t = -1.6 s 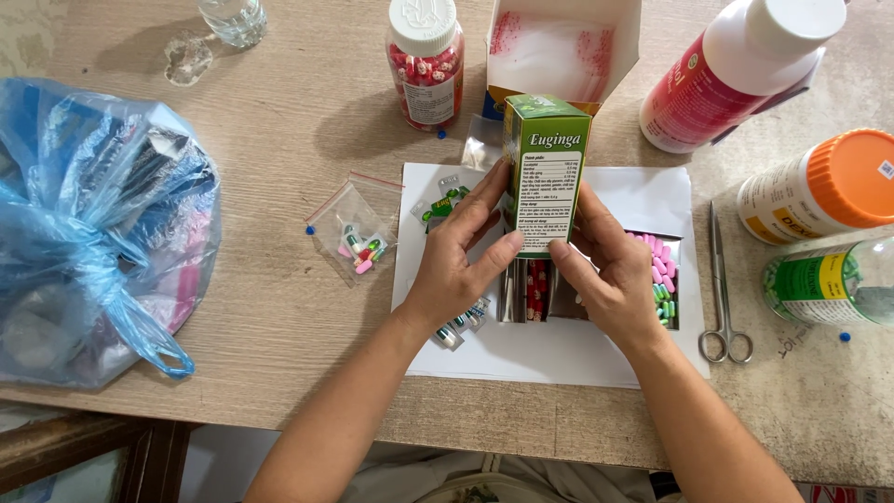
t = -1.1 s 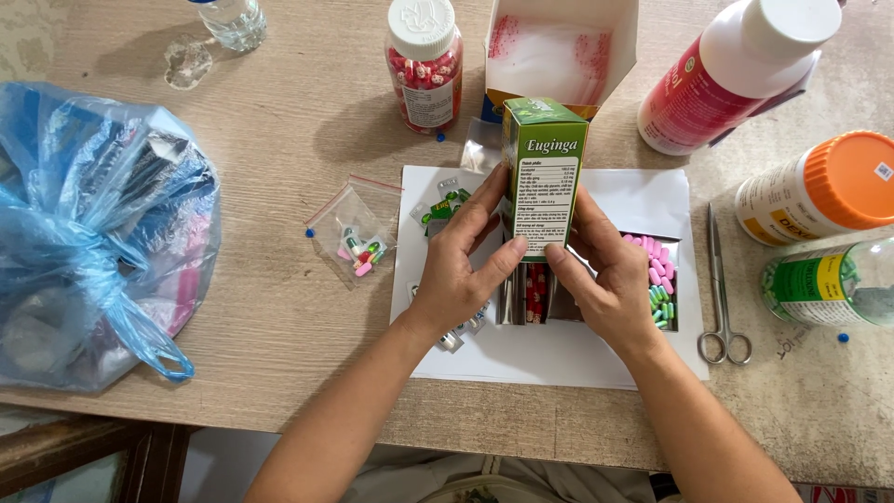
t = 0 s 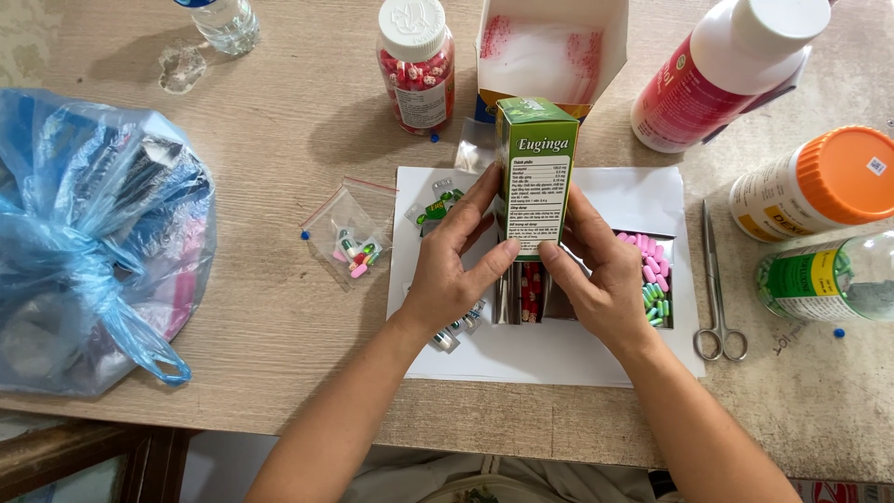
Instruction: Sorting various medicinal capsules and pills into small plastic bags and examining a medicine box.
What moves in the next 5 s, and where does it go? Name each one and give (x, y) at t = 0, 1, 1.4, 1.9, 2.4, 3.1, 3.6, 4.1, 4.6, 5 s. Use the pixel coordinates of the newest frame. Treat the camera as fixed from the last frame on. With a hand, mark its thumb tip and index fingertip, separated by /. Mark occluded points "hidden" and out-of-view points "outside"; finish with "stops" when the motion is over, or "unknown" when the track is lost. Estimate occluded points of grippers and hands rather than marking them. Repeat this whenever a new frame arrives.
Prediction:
green Euginga medicine box: (535, 179) (535, 181) (536, 181) (536, 181) (533, 177) (509, 177) (494, 177) (539, 208) (525, 211) (535, 191)
right hand: (547, 245)/(565, 179) (552, 249)/(566, 181) (549, 249)/(565, 182) (545, 256)/(566, 186) (537, 269)/(565, 187) (518, 289)/(541, 202) (573, 266)/(625, 173) (573, 280)/(577, 191) (525, 291)/(565, 182) (519, 278)/(572, 178)

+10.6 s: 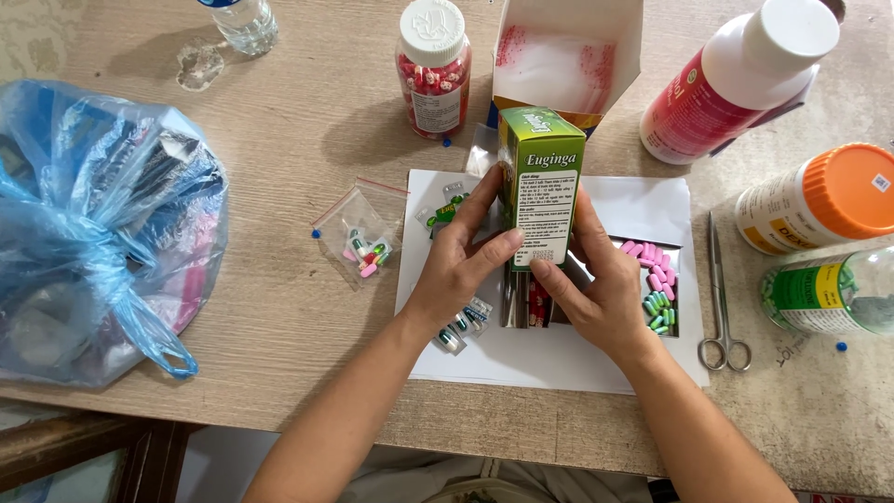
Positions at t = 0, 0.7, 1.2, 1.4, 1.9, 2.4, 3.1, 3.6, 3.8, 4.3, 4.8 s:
green Euginga medicine box: (541, 189) (541, 188) (542, 190) (542, 190) (544, 191) (561, 187) (580, 239) (582, 239) (580, 249) (548, 254) (505, 208)
left hand: (513, 236)/(497, 168) (517, 237)/(496, 169) (517, 239)/(498, 168) (517, 239)/(498, 168) (520, 240)/(497, 169) (508, 234)/(463, 148) (527, 266)/(499, 191) (535, 279)/(489, 205) (544, 305)/(492, 239) (554, 332)/(522, 234) (514, 257)/(535, 202)
right hand: (537, 260)/(579, 183) (537, 263)/(581, 183) (525, 275)/(577, 183) (524, 274)/(577, 182) (519, 283)/(583, 190) (595, 277)/(610, 183) (559, 274)/(604, 198) (564, 258)/(639, 180) (573, 266)/(634, 179) (634, 283)/(617, 188) (546, 278)/(584, 198)

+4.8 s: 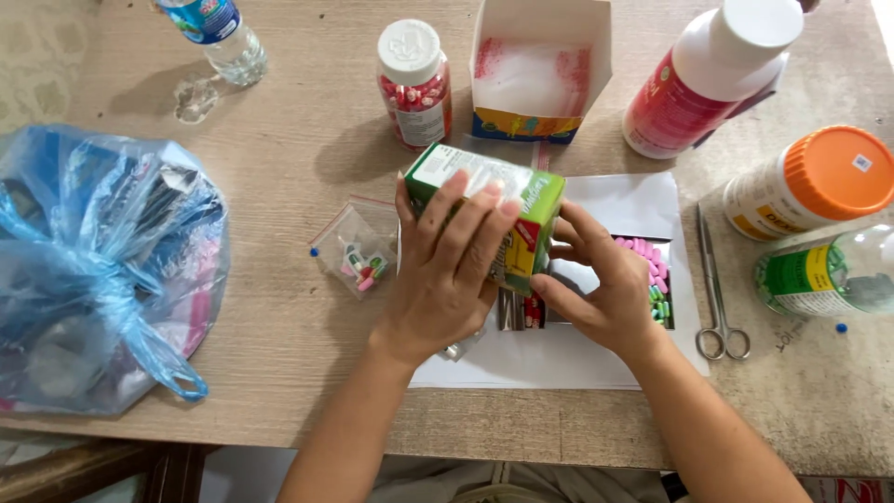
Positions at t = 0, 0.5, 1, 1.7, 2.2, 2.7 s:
green Euginga medicine box: (486, 212) (494, 224) (515, 231) (518, 243) (508, 224) (486, 206)
left hand: (500, 259)/(510, 204) (502, 269)/(503, 202) (521, 291)/(488, 234) (534, 307)/(489, 254) (522, 282)/(491, 219) (523, 257)/(535, 245)
right hand: (533, 277)/(562, 196) (594, 268)/(587, 231) (622, 268)/(624, 204) (638, 238)/(633, 208) (551, 285)/(547, 262) (531, 295)/(528, 269)

